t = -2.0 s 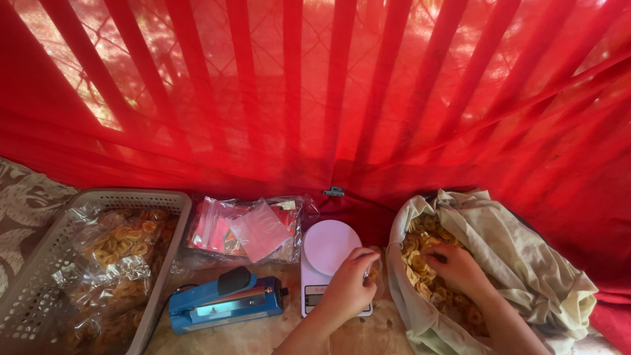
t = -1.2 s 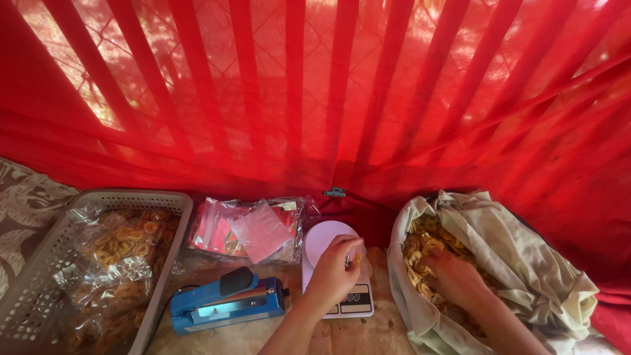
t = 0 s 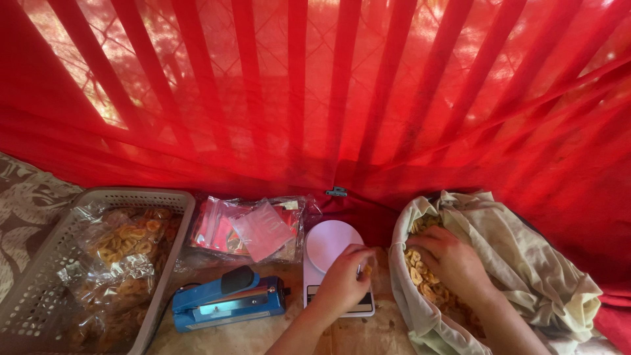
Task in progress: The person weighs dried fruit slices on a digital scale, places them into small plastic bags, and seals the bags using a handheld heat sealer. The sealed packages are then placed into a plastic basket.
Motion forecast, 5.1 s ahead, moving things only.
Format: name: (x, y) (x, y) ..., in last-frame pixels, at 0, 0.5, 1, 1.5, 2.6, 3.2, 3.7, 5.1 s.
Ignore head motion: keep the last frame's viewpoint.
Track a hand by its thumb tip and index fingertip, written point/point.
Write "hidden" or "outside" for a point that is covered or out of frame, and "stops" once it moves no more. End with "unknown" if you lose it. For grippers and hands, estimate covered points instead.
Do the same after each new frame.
small clear plastic bag: (369, 268) (372, 269) (371, 272) (365, 267) (365, 266) (369, 270) (372, 275) (378, 279)
left hand: (366, 273)/(374, 252) (368, 279)/(376, 257) (362, 279)/(373, 256) (359, 273)/(369, 251) (358, 264)/(367, 245) (362, 272)/(373, 253) (368, 280)/(376, 256) (371, 284)/(382, 264)
right hand: (418, 252)/(410, 242) (427, 258)/(427, 251) (401, 256)/(395, 246) (423, 256)/(428, 247) (436, 273)/(432, 265) (436, 277)/(435, 270) (405, 273)/(404, 265) (387, 274)/(383, 270)

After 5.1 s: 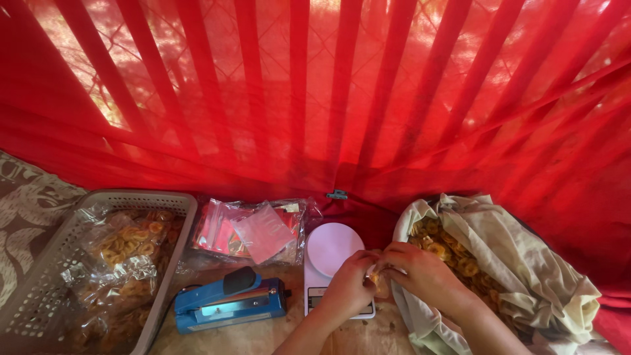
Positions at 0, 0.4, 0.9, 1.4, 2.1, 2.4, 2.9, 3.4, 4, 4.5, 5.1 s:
small clear plastic bag: (378, 278) (366, 269) (369, 271) (365, 270) (368, 259) (361, 256) (372, 255) (384, 273) (374, 266) (377, 271) (368, 265)
left hand: (371, 284)/(381, 263) (362, 274)/(372, 254) (365, 277)/(376, 256) (358, 274)/(367, 250) (358, 253)/(367, 247) (356, 254)/(363, 243) (361, 253)/(370, 244) (374, 272)/(384, 256) (364, 263)/(376, 249) (369, 270)/(379, 251) (360, 263)/(371, 250)
right hand: (386, 273)/(382, 269) (436, 284)/(424, 273) (412, 256)/(398, 249) (378, 267)/(364, 254) (385, 264)/(377, 252) (461, 290)/(455, 282) (481, 301)/(478, 298) (401, 268)/(395, 257) (449, 296)/(444, 286) (401, 270)/(392, 260) (429, 273)/(418, 264)

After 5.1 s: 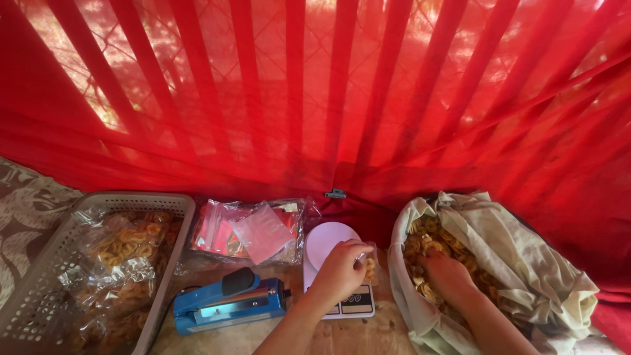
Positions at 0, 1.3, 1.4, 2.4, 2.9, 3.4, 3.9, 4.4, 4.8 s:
left hand: (361, 263)/(373, 250) (362, 263)/(374, 247) (360, 263)/(373, 248) (359, 264)/(372, 249) (362, 264)/(375, 250) (366, 264)/(378, 251) (370, 272)/(383, 256) (361, 260)/(373, 244) (366, 264)/(378, 249)
right hand: (430, 273)/(420, 264) (444, 283)/(440, 269) (445, 268)/(445, 259) (443, 254)/(439, 242) (432, 264)/(426, 248) (434, 263)/(429, 248) (387, 268)/(384, 262) (427, 252)/(421, 242) (434, 263)/(429, 248)

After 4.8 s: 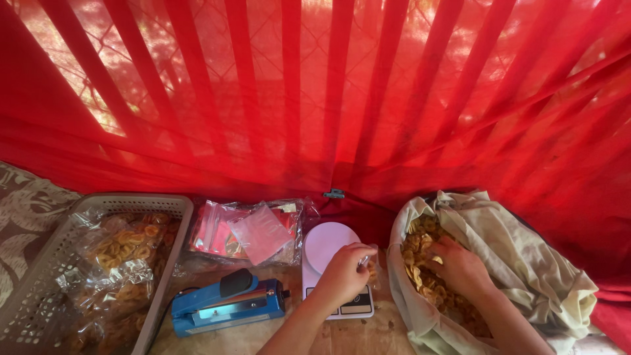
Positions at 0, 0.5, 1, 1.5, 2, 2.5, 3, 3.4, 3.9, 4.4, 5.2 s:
small clear plastic bag: (371, 267) (378, 274) (370, 267) (376, 272) (373, 269) (372, 269) (373, 270) (374, 271) (365, 270) (363, 230) (361, 233)
left hand: (363, 266)/(376, 251) (368, 276)/(380, 261) (363, 266)/(374, 249) (378, 272)/(380, 259) (372, 270)/(377, 253) (370, 270)/(378, 254) (368, 270)/(379, 254) (371, 272)/(378, 256) (360, 265)/(367, 254) (352, 224)/(360, 214) (350, 230)/(356, 219)
right hand: (432, 264)/(427, 249) (387, 270)/(382, 264) (422, 252)/(416, 238) (387, 266)/(379, 256) (416, 268)/(415, 250) (411, 265)/(419, 259) (415, 260)/(422, 258) (389, 263)/(381, 254) (380, 274)/(368, 259) (420, 252)/(415, 245) (441, 311)/(460, 301)

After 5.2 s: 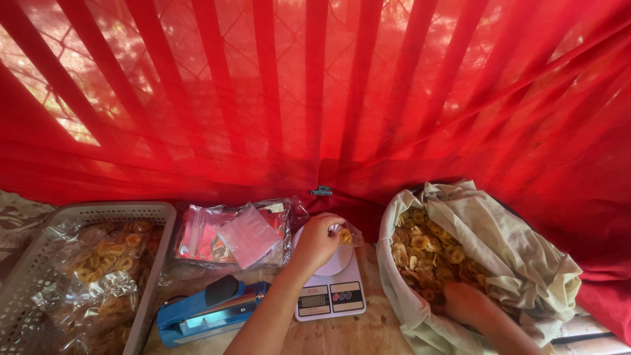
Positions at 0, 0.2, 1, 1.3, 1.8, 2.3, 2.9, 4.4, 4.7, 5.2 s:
small clear plastic bag: (348, 236) (353, 237) (358, 243) (360, 248) (366, 251) (367, 251) (371, 245) (341, 256) (347, 259) (343, 248)
yellow dried fruit slice: hidden hidden hidden (396, 236) (366, 233) (368, 234) (375, 233) hidden hidden hidden
left hand: (337, 233)/(343, 221) (340, 233)/(347, 222) (347, 238)/(354, 229) (353, 243)/(360, 233) (359, 245)/(363, 238) (365, 242)/(364, 232) (368, 246)/(373, 234) (336, 247)/(352, 235) (340, 242)/(352, 232) (340, 235)/(345, 226)
right hand: (431, 308)/(450, 297) (419, 290)/(425, 274) (411, 262)/(406, 250) (402, 239)/(400, 231) (374, 233)/(373, 230) (375, 235)/(368, 225) (381, 241)/(376, 228) (363, 251)/(353, 245) (355, 246)/(346, 234) (335, 222)/(339, 221)

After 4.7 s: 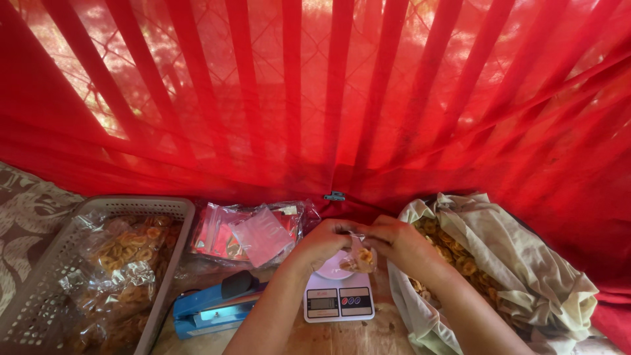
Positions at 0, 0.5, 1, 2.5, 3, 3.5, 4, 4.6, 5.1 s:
small clear plastic bag: (360, 256) (356, 247) (363, 243) (361, 252) (358, 241) (357, 243) (351, 242) (354, 244) (354, 248)
left hand: (354, 240)/(365, 232) (353, 234)/(359, 226) (346, 233)/(361, 218) (351, 247)/(364, 231) (353, 234)/(363, 219) (349, 238)/(362, 221) (344, 237)/(356, 221) (348, 240)/(360, 224) (349, 243)/(361, 229)
right hand: (369, 243)/(361, 232) (350, 220)/(354, 220) (388, 234)/(380, 227) (371, 242)/(370, 235) (436, 285)/(431, 271) (431, 271)/(433, 257) (448, 275)/(445, 266) (451, 267)/(449, 262) (444, 292)/(440, 284)

